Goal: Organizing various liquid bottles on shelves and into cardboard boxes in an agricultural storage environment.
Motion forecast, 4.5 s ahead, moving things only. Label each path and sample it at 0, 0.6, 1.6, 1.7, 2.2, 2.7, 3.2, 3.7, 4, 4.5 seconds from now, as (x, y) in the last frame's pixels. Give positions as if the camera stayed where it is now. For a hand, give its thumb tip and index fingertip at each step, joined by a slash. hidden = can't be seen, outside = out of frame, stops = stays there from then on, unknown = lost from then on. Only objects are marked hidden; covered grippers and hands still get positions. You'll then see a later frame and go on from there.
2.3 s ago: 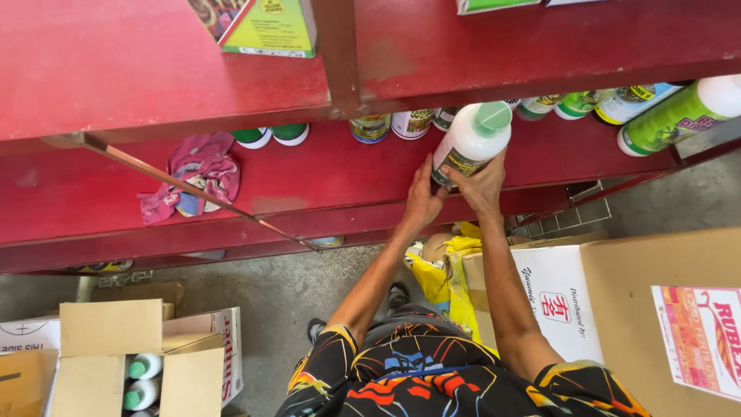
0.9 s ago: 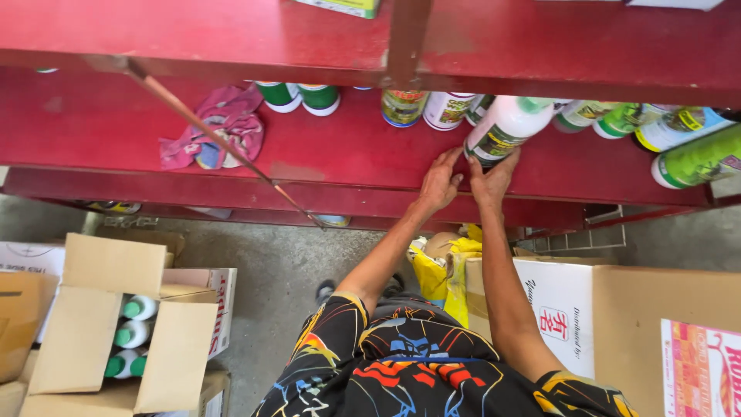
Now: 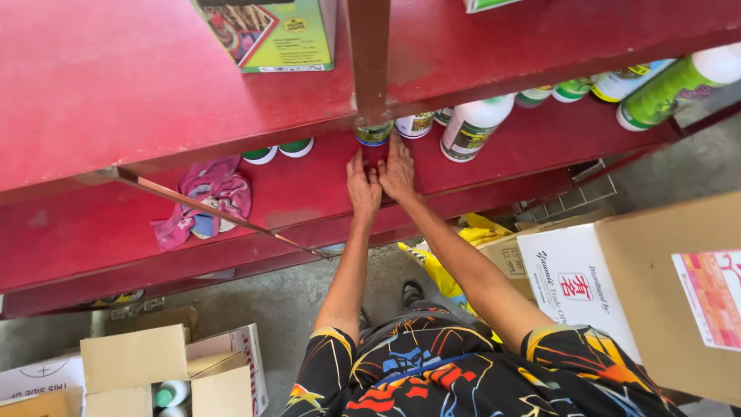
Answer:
white bottle with light green cap and dark label: (171, 394) (171, 394) (171, 394) (171, 394) (171, 394) (171, 394) (171, 394) outside outside outside
left hand: (373, 170)/(361, 148) (373, 278)/(362, 256) outside outside outside outside outside outside outside outside
right hand: (384, 161)/(399, 128) (383, 279)/(380, 255) outside outside outside outside outside outside outside outside

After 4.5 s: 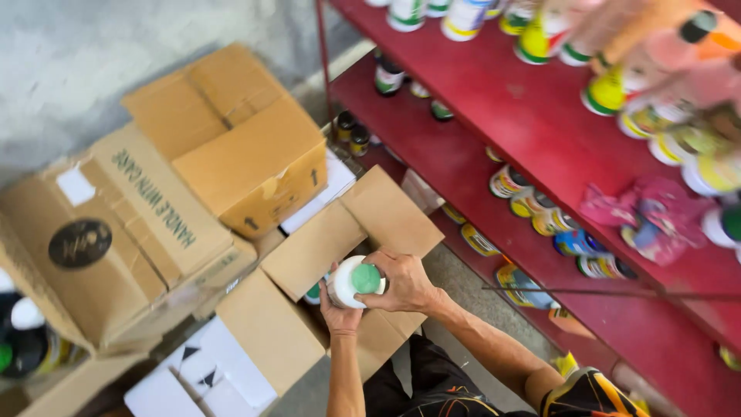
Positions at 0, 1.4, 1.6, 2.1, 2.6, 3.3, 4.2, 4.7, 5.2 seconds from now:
white bottle with light green cap and dark label: (354, 281) (740, 338) outside outside outside outside outside outside outside
left hand: (319, 282)/(335, 264) outside outside outside outside outside outside outside outside
right hand: (361, 294)/(367, 265) outside outside outside outside outside outside outside outside

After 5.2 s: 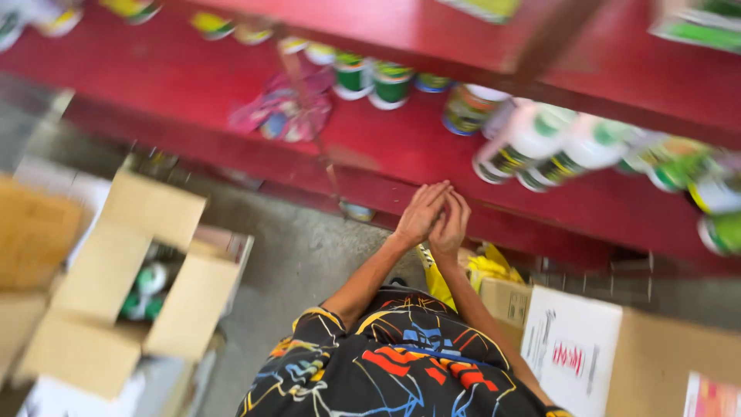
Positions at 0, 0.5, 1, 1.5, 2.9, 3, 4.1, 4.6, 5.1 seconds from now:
white bottle with light green cap and dark label: (152, 279) (152, 279) (152, 279) (152, 279) (26, 313) (16, 309) (79, 288) (227, 275) (353, 232)
left hand: (439, 209)/(445, 184) (273, 279)/(244, 269) (149, 338)/(111, 343) (87, 344)/(59, 351) (70, 346)/(56, 338) (71, 343)/(64, 341) (87, 290)/(122, 277) (219, 273)/(247, 260) (322, 233)/(348, 221)
right hand: (439, 209)/(447, 190) (271, 284)/(262, 266) (142, 330)/(119, 319) (75, 326)/(58, 320) (40, 314)/(36, 295) (23, 314)/(23, 294) outside/(31, 261) (174, 309)/(206, 259) (307, 265)/(373, 239)

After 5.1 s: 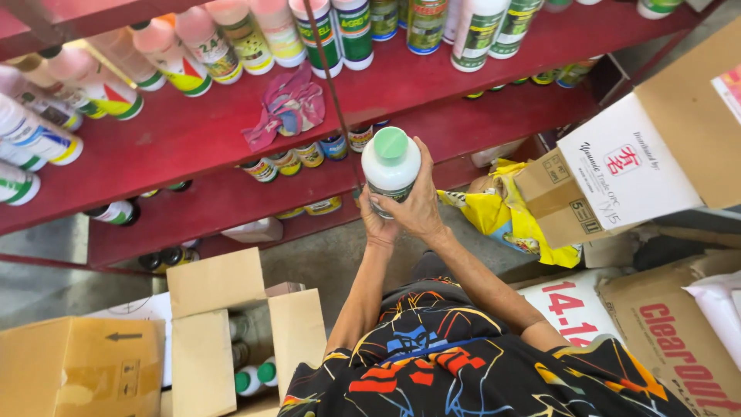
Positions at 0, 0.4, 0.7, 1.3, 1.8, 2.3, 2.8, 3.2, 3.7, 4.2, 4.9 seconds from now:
white bottle with light green cap and dark label: (390, 170) (441, 130) (469, 109) (551, 55) outside outside outside outside outside (548, 47) (548, 47)
left hand: (365, 186)/(380, 168) (403, 152)/(423, 143) (426, 136)/(448, 129) (491, 98)/(508, 100) (551, 73)/(536, 51) (553, 69)/(543, 41) (547, 73)/(545, 39) (549, 72)/(544, 33) (549, 89)/(550, 53) (510, 99)/(508, 67) (376, 171)/(349, 163)
right hand: (375, 198)/(421, 139) (418, 154)/(467, 110) (445, 135)/(493, 95) (523, 78)/(575, 43) (566, 22)/outside (564, 10)/outside (561, 36)/(588, 0) (555, 35)/outside (552, 45)/(595, 6) (520, 81)/(542, 49) (377, 175)/(369, 153)

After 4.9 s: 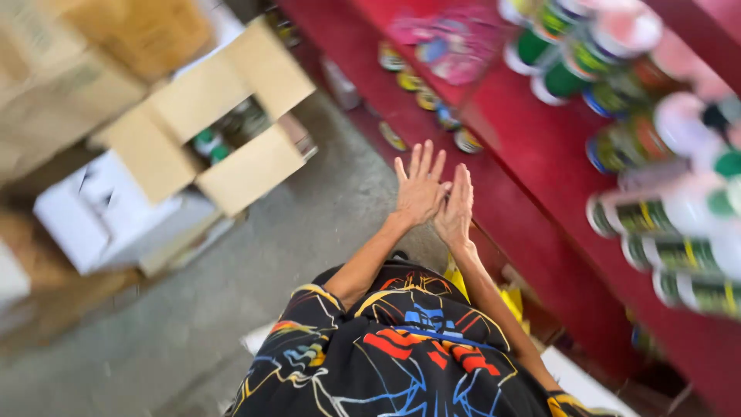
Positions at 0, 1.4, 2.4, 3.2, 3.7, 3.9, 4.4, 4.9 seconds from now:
white ClearOut bottle with dark green cap: hidden hidden hidden (108, 84) (115, 80) (117, 84) (80, 64) (60, 41)
open brown cardboard box: (214, 122) (214, 122) (214, 122) (184, 128) (193, 124) (195, 127) (214, 158) (214, 158)
left hand: (448, 183)/(438, 150) (161, 168)/(138, 154) (137, 154)/(124, 145) (95, 86)/(68, 73) (89, 90)/(74, 81) (92, 92)/(77, 86) (131, 121)/(138, 123) (127, 106)/(151, 104)
right hand: (442, 186)/(461, 165) (173, 166)/(171, 146) (179, 128)/(185, 124) (173, 92)/(169, 84) (162, 115)/(155, 95) (164, 117)/(160, 99) (148, 102)/(151, 85) (98, 72)/(107, 48)

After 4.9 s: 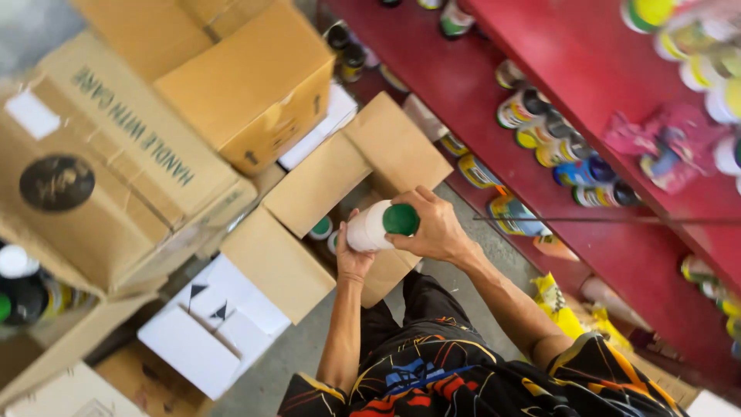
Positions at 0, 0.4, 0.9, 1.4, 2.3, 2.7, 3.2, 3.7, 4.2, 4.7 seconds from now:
white ClearOut bottle with dark green cap: (380, 226) (482, 243) (678, 299) outside outside outside outside outside outside outside
left hand: (340, 223)/(356, 210) (394, 220)/(412, 210) (531, 242)/(550, 236) (657, 267)/(673, 274) outside outside outside outside outside outside
right hand: (391, 237)/(395, 201) (470, 262)/(489, 212) (590, 307)/(649, 257) (691, 330)/outside outside outside outside outside outside outside

